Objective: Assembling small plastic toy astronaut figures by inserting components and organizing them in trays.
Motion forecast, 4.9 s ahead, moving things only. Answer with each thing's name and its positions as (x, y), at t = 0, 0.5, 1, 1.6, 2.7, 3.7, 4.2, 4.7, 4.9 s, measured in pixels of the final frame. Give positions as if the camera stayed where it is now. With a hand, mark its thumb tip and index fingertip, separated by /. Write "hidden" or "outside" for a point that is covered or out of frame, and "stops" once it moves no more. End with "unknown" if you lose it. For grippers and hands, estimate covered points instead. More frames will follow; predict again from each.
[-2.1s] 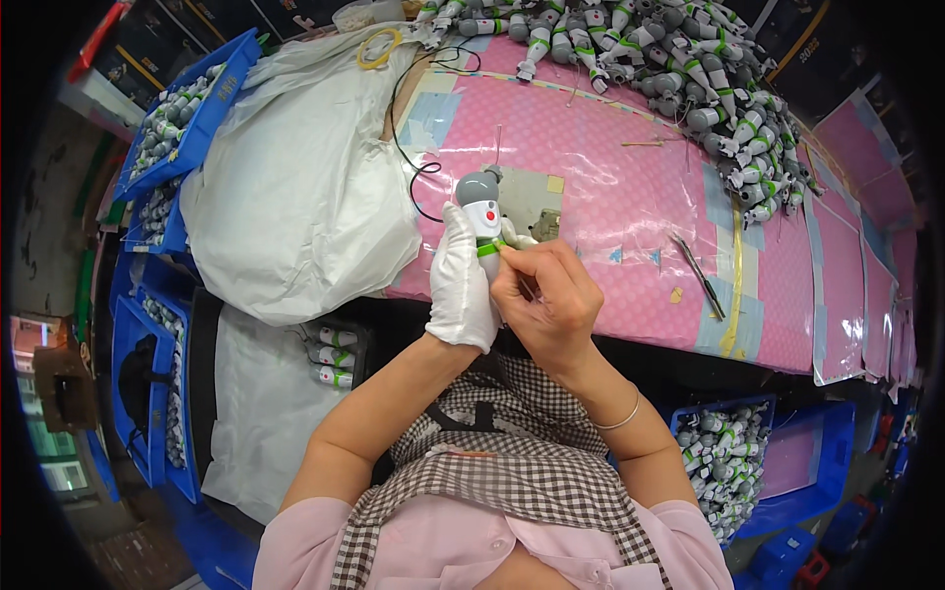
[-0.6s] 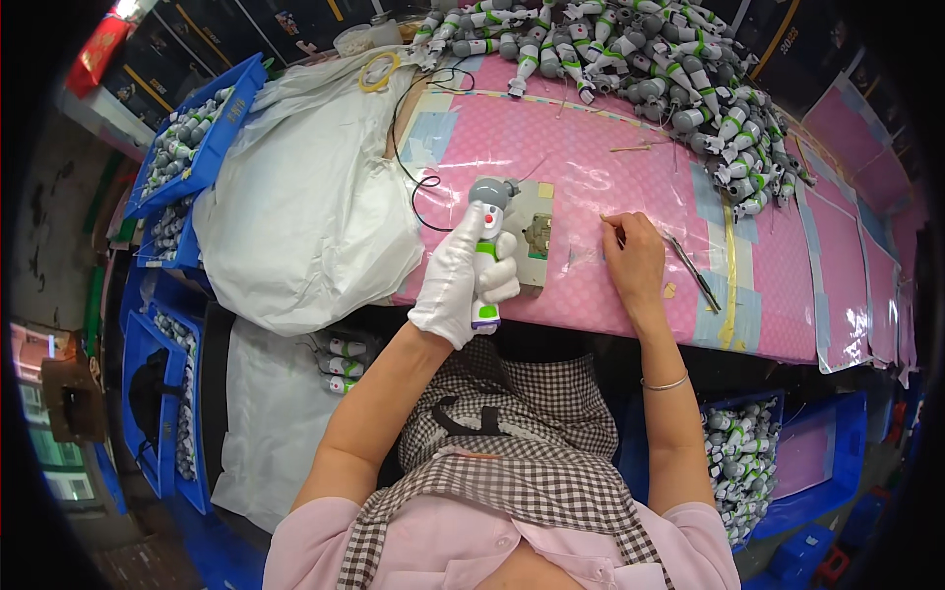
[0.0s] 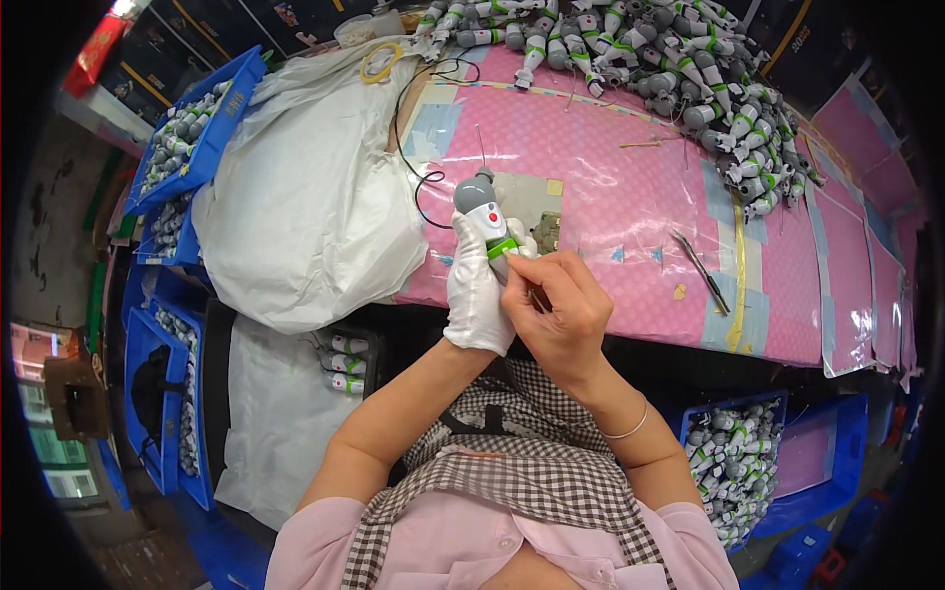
white and green toy astronaut arm: (496, 239) (496, 243) (497, 248) (515, 281) (508, 297) (287, 402) (345, 428) (352, 416) (344, 408)
thin yellow-tipped swab stick: (529, 283) (526, 289) (584, 257) (638, 227) hidden hidden hidden hidden hidden
left hand: (448, 218)/(498, 206) (452, 225)/(503, 214) (448, 227)/(500, 215) (458, 226)/(544, 227) (496, 246)/(542, 270) (255, 373)/(273, 378) (343, 394)/(346, 396) (355, 410)/(346, 424) (311, 363)/(315, 384)

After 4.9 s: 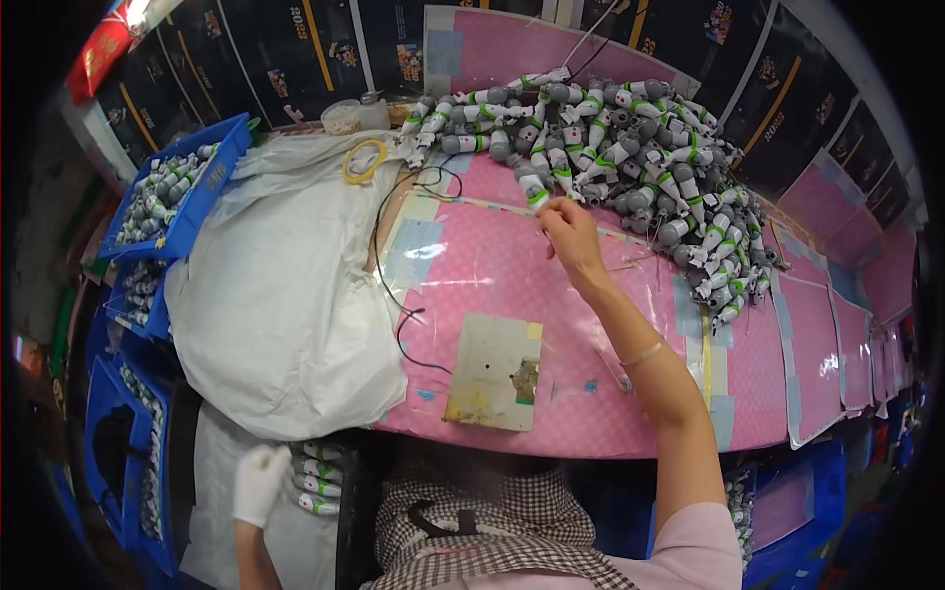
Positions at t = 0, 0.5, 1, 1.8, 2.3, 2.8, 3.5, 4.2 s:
white and green toy astronaut arm: (530, 183) (465, 337) (484, 385) (486, 386) (440, 311) (471, 343) (495, 467) (490, 433)
thin yellow-tipped swab stick: hidden (611, 360) (520, 403) (518, 402) (597, 344) (605, 360) hidden hidden
left hand: (286, 455)/(289, 475) (450, 340)/(438, 322) (491, 416)/(448, 396) (496, 419)/(451, 397) (393, 291)/(438, 267) (430, 303)/(490, 296) (511, 437)/(527, 436) (505, 415)/(520, 414)
right hand: (541, 218)/(537, 218) (625, 359)/(629, 345) (520, 393)/(521, 383) (511, 395)/(513, 391) (602, 334)/(606, 325) (508, 427)/(508, 401) (580, 347)/(567, 337) (540, 370)/(546, 376)

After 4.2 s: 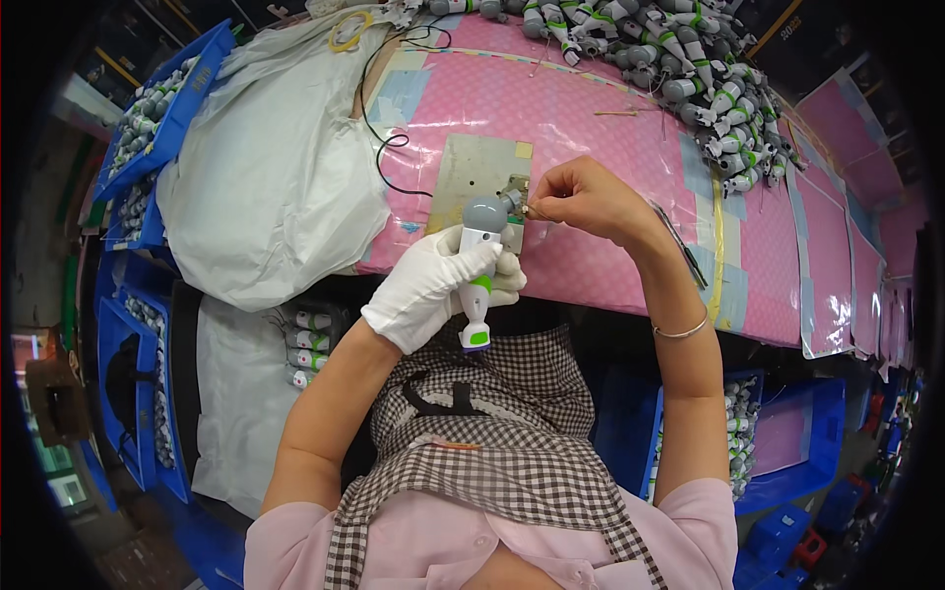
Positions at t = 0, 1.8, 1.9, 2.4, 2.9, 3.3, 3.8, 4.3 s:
white and green toy astronaut arm: (477, 273) (512, 323) (512, 325) (517, 323) (521, 322) (523, 321) stops
left hand: (490, 240)/(510, 248) (529, 329)/(507, 307) (530, 330)/(508, 307) (532, 327)/(511, 303) (534, 325)/(512, 305) (530, 325)/(510, 303) stops
right hand: (533, 207)/(540, 216) (533, 323)/(539, 320) (533, 324)/(539, 321) (538, 324)/(544, 323) (540, 322)/(545, 322) (540, 321)/(545, 322) (538, 320)/(543, 319) (536, 314)/(541, 313)

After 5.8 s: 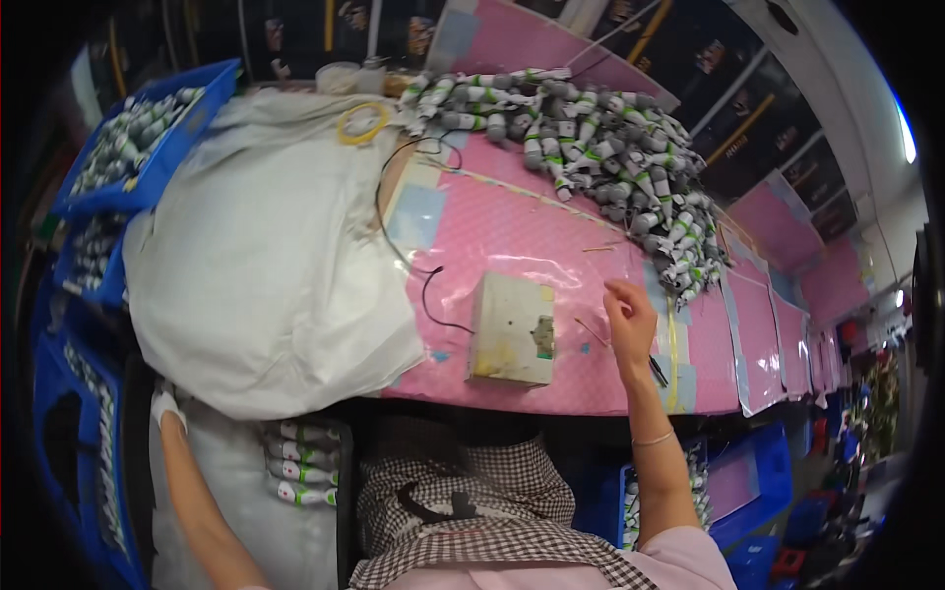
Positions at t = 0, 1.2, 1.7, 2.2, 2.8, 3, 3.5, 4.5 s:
white and green toy astronaut arm: (555, 162) (521, 270) (492, 347) (492, 437) (508, 405) (508, 401) (509, 403) (244, 440)
left hand: (166, 369)/(164, 368) (533, 242)/(542, 221) (495, 292)/(544, 302) (508, 376)/(549, 400) (542, 380)/(538, 375) (538, 373)/(536, 370) (533, 370)/(535, 370) (220, 417)/(217, 417)
right hand: (612, 297)/(613, 285) (625, 356)/(595, 318) (567, 395)/(558, 376) (608, 330)/(589, 316) (559, 338)/(553, 351) (556, 338)/(554, 354) (553, 340)/(556, 354) (666, 197)/(656, 183)

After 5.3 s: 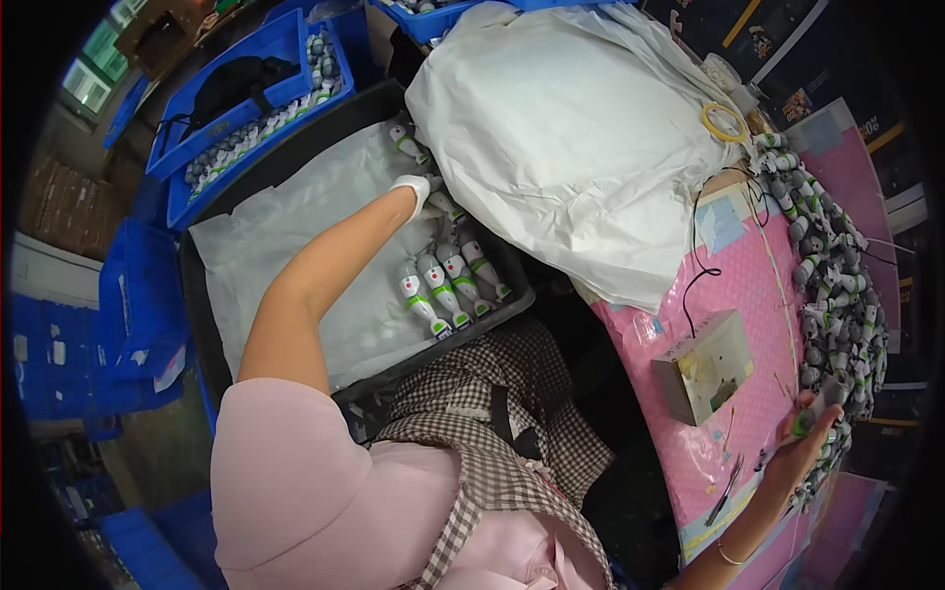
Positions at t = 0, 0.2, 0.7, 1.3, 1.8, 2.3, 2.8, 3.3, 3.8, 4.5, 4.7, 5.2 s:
white and green toy astronaut arm: (439, 202) (455, 206) (360, 200) (461, 206) (461, 200) (459, 215) stops
white and green toy astronaut arm: (806, 419) (770, 399) (757, 425) (744, 434) (692, 392) (706, 395) (740, 399) (769, 402) (757, 409) (765, 409) (776, 378) (724, 445)
thin yellow-tipped swab stick: (745, 453) (745, 453) (745, 453) (745, 453) (745, 453) (745, 453) (745, 453) (732, 437) (717, 416) (738, 432) stops
left hand: (436, 184)/(442, 187) (456, 189)/(456, 188) (382, 190)/(366, 176) (469, 185)/(464, 184) (462, 178)/(464, 187) (681, 345)/(675, 345) (741, 338)/(745, 353) (728, 364)/(732, 334) (704, 390)/(697, 347) (721, 392)/(718, 339) (769, 344)/(770, 306) (715, 350)/(722, 408)
right hand: (832, 414)/(815, 390) (763, 400)/(778, 368) (741, 425)/(756, 391) (729, 431)/(742, 401) (694, 401)/(697, 363) (677, 398)/(698, 390) (659, 434)/(692, 421) (738, 439)/(748, 442) (706, 400)/(711, 395) (732, 424)/(733, 419) (741, 431)/(743, 429) (779, 422)/(775, 400)

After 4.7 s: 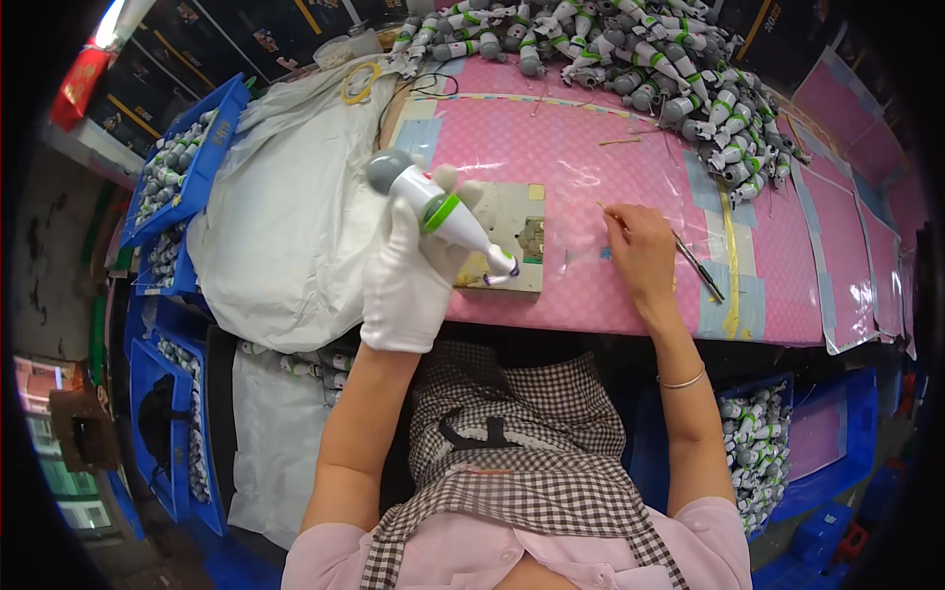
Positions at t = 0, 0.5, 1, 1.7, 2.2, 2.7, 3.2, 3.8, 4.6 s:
white and green toy astronaut arm: (440, 214) (501, 301) (503, 333) (489, 311) (238, 430) (292, 376) (299, 383) stops
white and green toy astronaut arm: hidden hidden hidden hidden hidden hidden (683, 71) (548, 180) (478, 246)
left hand: (410, 205)/(420, 162) (454, 237)/(533, 247) (520, 309)/(528, 308) (492, 264)/(515, 281) (265, 396)/(270, 398) (290, 369)/(300, 359) (275, 374)/(260, 385) (480, 173)/(502, 156) (429, 193)/(486, 193)
right hand: (614, 213)/(614, 208) (608, 172)/(585, 163) (559, 236)/(553, 245) (541, 238)/(541, 262) (631, 212)/(619, 203) (666, 225)/(659, 221) (660, 84)/(673, 69) (589, 185)/(547, 204) (558, 272)/(538, 244)

